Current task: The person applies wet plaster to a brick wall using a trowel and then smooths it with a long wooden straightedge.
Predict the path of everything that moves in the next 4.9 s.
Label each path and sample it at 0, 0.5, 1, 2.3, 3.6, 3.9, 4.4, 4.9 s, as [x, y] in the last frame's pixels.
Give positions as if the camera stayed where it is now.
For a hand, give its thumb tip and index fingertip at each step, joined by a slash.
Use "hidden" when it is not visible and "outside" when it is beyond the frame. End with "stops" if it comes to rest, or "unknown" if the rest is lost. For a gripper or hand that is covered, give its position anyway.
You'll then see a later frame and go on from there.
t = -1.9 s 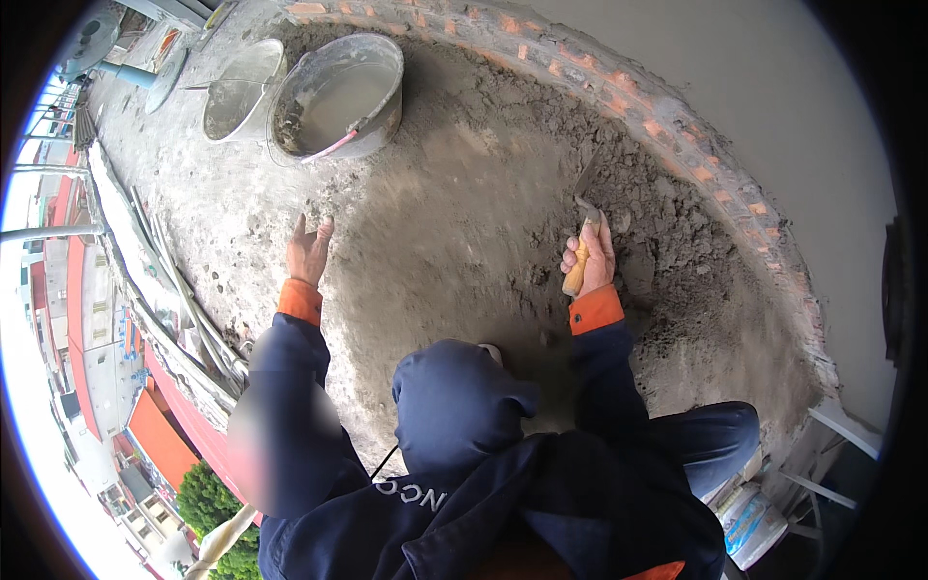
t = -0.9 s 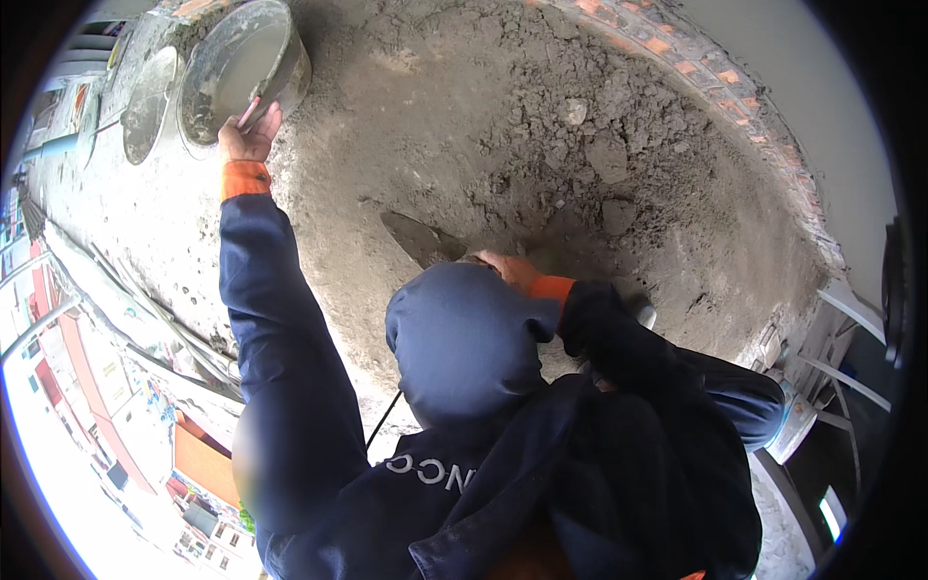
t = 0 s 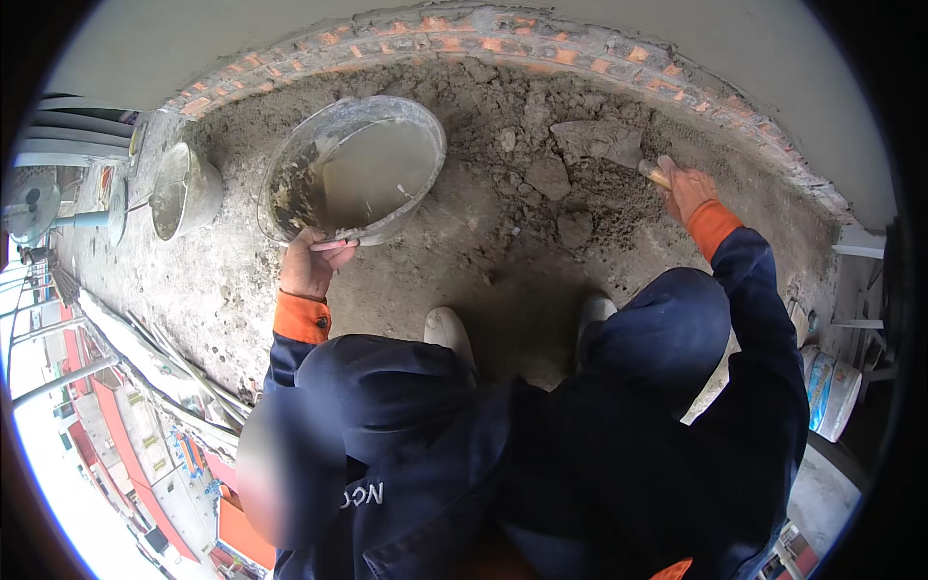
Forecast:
wooden-handled metal trowel: [619, 152] [552, 142] [460, 166] [574, 200] [720, 181] [654, 161] [713, 171] hidden
gray water bucket with pink handle grip: [357, 171] [372, 191] [364, 241] [441, 134] [466, 107] [416, 116] [345, 150] [339, 176]
left hand: [317, 230]/[327, 231] [331, 263]/[346, 262] [343, 328]/[359, 323] [388, 172]/[397, 178] [415, 123]/[424, 135] [361, 137]/[377, 145] [324, 185]/[341, 179] [336, 233]/[344, 228]
right hand: [666, 179]/[664, 157] [607, 160]/[601, 147] [489, 168]/[487, 157] [608, 213]/[599, 198] [697, 197]/[704, 197] [641, 181]/[651, 175] [677, 184]/[691, 177] [666, 228]/[675, 229]

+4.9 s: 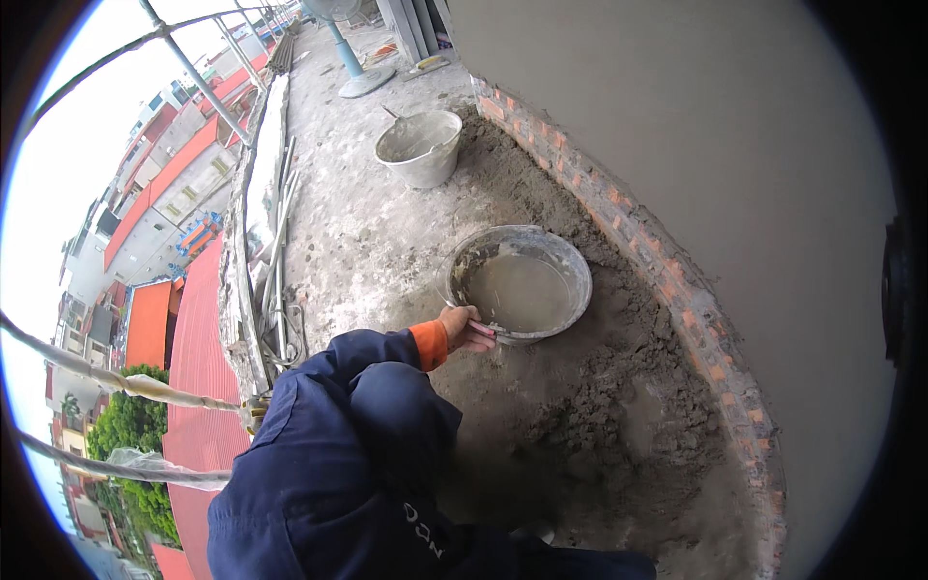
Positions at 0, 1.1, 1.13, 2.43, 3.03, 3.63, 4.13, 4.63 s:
wooden-handled metal trowel: hidden [667, 469] [671, 466] [609, 394] [558, 500] [594, 421] [653, 431] [611, 432]
left hand: [477, 314]/[483, 316] [536, 459]/[565, 423] [539, 457]/[568, 419] [563, 416]/[578, 383] [567, 424]/[587, 391] [560, 414]/[575, 385] [556, 412]/[571, 386] [567, 419]/[585, 389]
right hand: [643, 535]/[648, 542] [632, 515]/[653, 503] [631, 516]/[651, 507] [594, 396]/[593, 402] [550, 514]/[567, 509] [581, 439]/[584, 437] [656, 430]/[647, 432] [593, 439]/[590, 446]

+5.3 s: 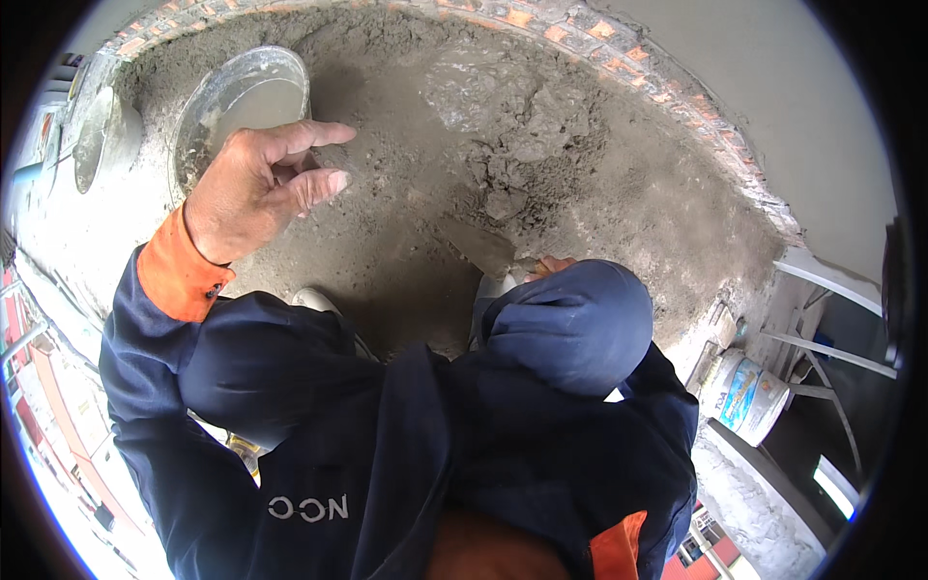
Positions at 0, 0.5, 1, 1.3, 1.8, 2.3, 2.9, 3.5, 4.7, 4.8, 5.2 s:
wooden-handled metal trowel: [490, 254] [561, 156] [536, 123] [514, 148] [638, 161] [565, 120] [605, 156] [643, 155] [577, 233] [624, 242] [574, 198]
left hand: [339, 185]/[343, 141] [347, 186]/[345, 141] [342, 193]/[353, 151] [336, 193]/[337, 155] [337, 191]/[339, 154] [361, 165]/[360, 131] [363, 178]/[365, 143] [357, 177]/[356, 142] [355, 166]/[359, 134] [338, 175]/[343, 140] [324, 181]/[326, 143]
right hand: [535, 256]/[546, 249] [575, 176]/[591, 163] [553, 164]/[557, 146] [527, 218]/[536, 189] [630, 201]/[638, 202] [573, 148]/[588, 129] [594, 194]/[613, 178] [616, 188]/[632, 185] [551, 268]/[569, 267] [588, 268]/[591, 271] [545, 225]/[561, 225]

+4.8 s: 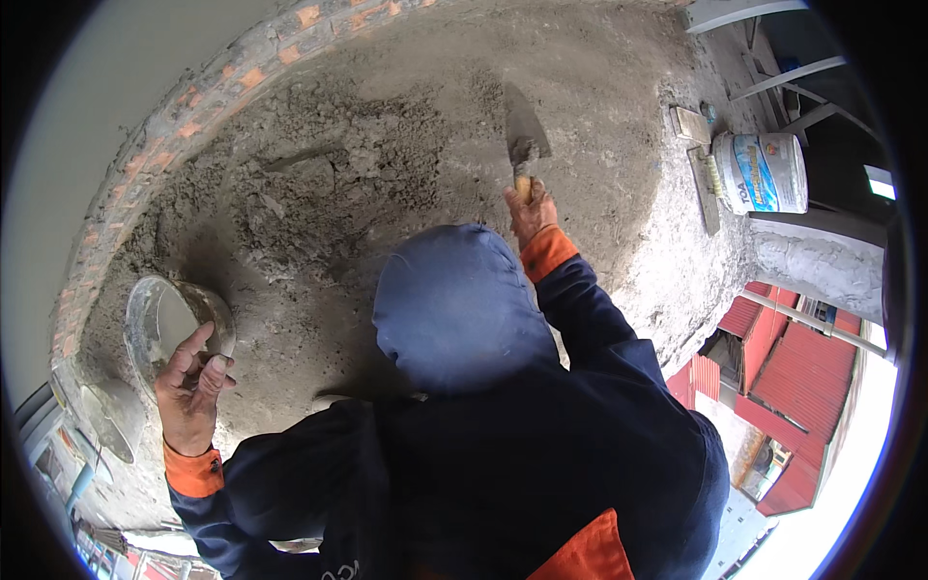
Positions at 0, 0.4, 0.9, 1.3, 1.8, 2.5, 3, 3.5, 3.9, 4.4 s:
wooden-handled metal trowel: [523, 142] [447, 147] [321, 166] [496, 164] [367, 194] [340, 181] [366, 344] [313, 255] [342, 228] [253, 255]
left hand: [218, 361]/[208, 328] [214, 375]/[202, 341] [213, 350]/[205, 315] [221, 353]/[211, 320] [216, 373]/[201, 333] [211, 334]/[202, 306] [144, 387]/[139, 360] [167, 388]/[155, 358] [156, 380]/[149, 352] [168, 386]/[158, 357]
right hand: [509, 195]/[520, 191] [442, 194]/[459, 178] [352, 228]/[338, 190] [491, 211]/[501, 193] [373, 226]/[381, 217] [408, 219]/[391, 194] [396, 339]/[397, 325] [319, 263]/[328, 265] [352, 223]/[350, 244] [250, 266]/[263, 267]

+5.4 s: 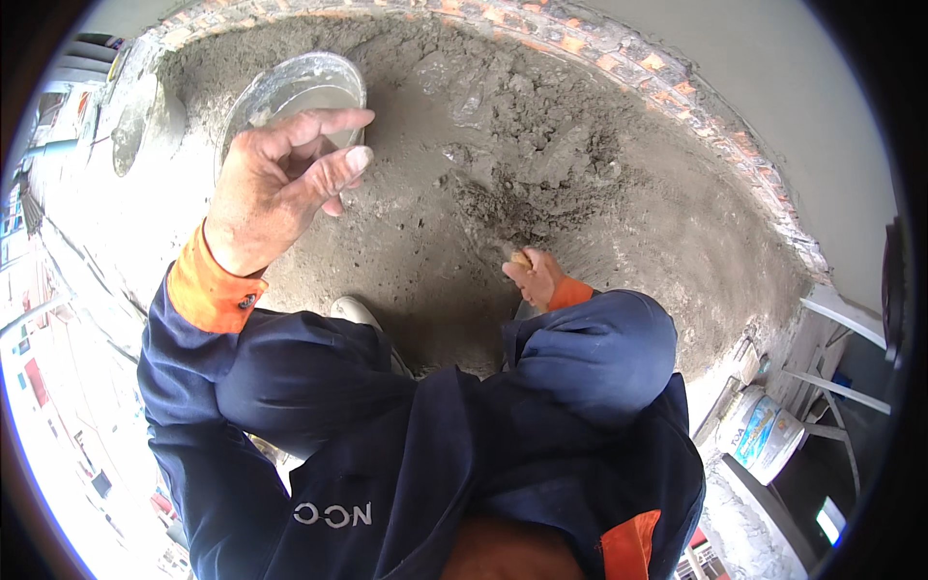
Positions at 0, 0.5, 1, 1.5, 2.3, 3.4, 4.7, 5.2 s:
wooden-handled metal trowel: [497, 248] [601, 176] [548, 173] [613, 236] [609, 203] [638, 170] [602, 188] [599, 219]
left hand: [367, 159]/[370, 124] [391, 164]/[392, 131] [436, 159]/[435, 130] [399, 168]/[401, 141] [441, 159]/[439, 134] [378, 168]/[382, 136] [410, 160]/[414, 128] [407, 160]/[409, 134]
right hand: [505, 265]/[516, 271] [598, 208]/[610, 196] [557, 233]/[567, 213] [603, 262]/[615, 248] [596, 251]/[605, 239] [614, 191]/[621, 194] [583, 212]/[606, 209] [597, 247]/[612, 243]

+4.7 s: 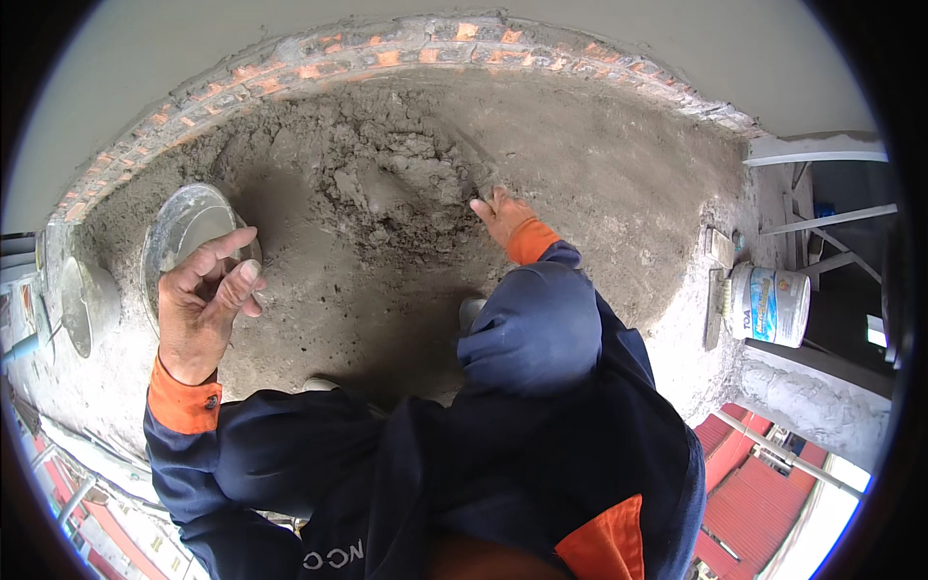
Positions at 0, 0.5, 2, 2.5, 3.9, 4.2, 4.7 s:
wooden-handled metal trowel: [484, 171] [498, 199] [445, 171] [439, 208] [471, 263] [462, 284] [433, 207]
gray water bucket with pink handle grip: [199, 251] [199, 251] [199, 251] [200, 263] [285, 216] [290, 209] [217, 260]
left hand: [252, 269]/[251, 236] [255, 267]/[254, 239] [199, 300]/[218, 316] [208, 327]/[228, 323] [224, 270]/[232, 276] [228, 261]/[236, 267] [205, 336]/[209, 334]
right hand: [476, 203]/[500, 187] [506, 226]/[523, 214] [474, 227]/[471, 198] [495, 251]/[479, 225] [522, 293]/[517, 272] [511, 293]/[505, 271] [441, 226]/[448, 214]

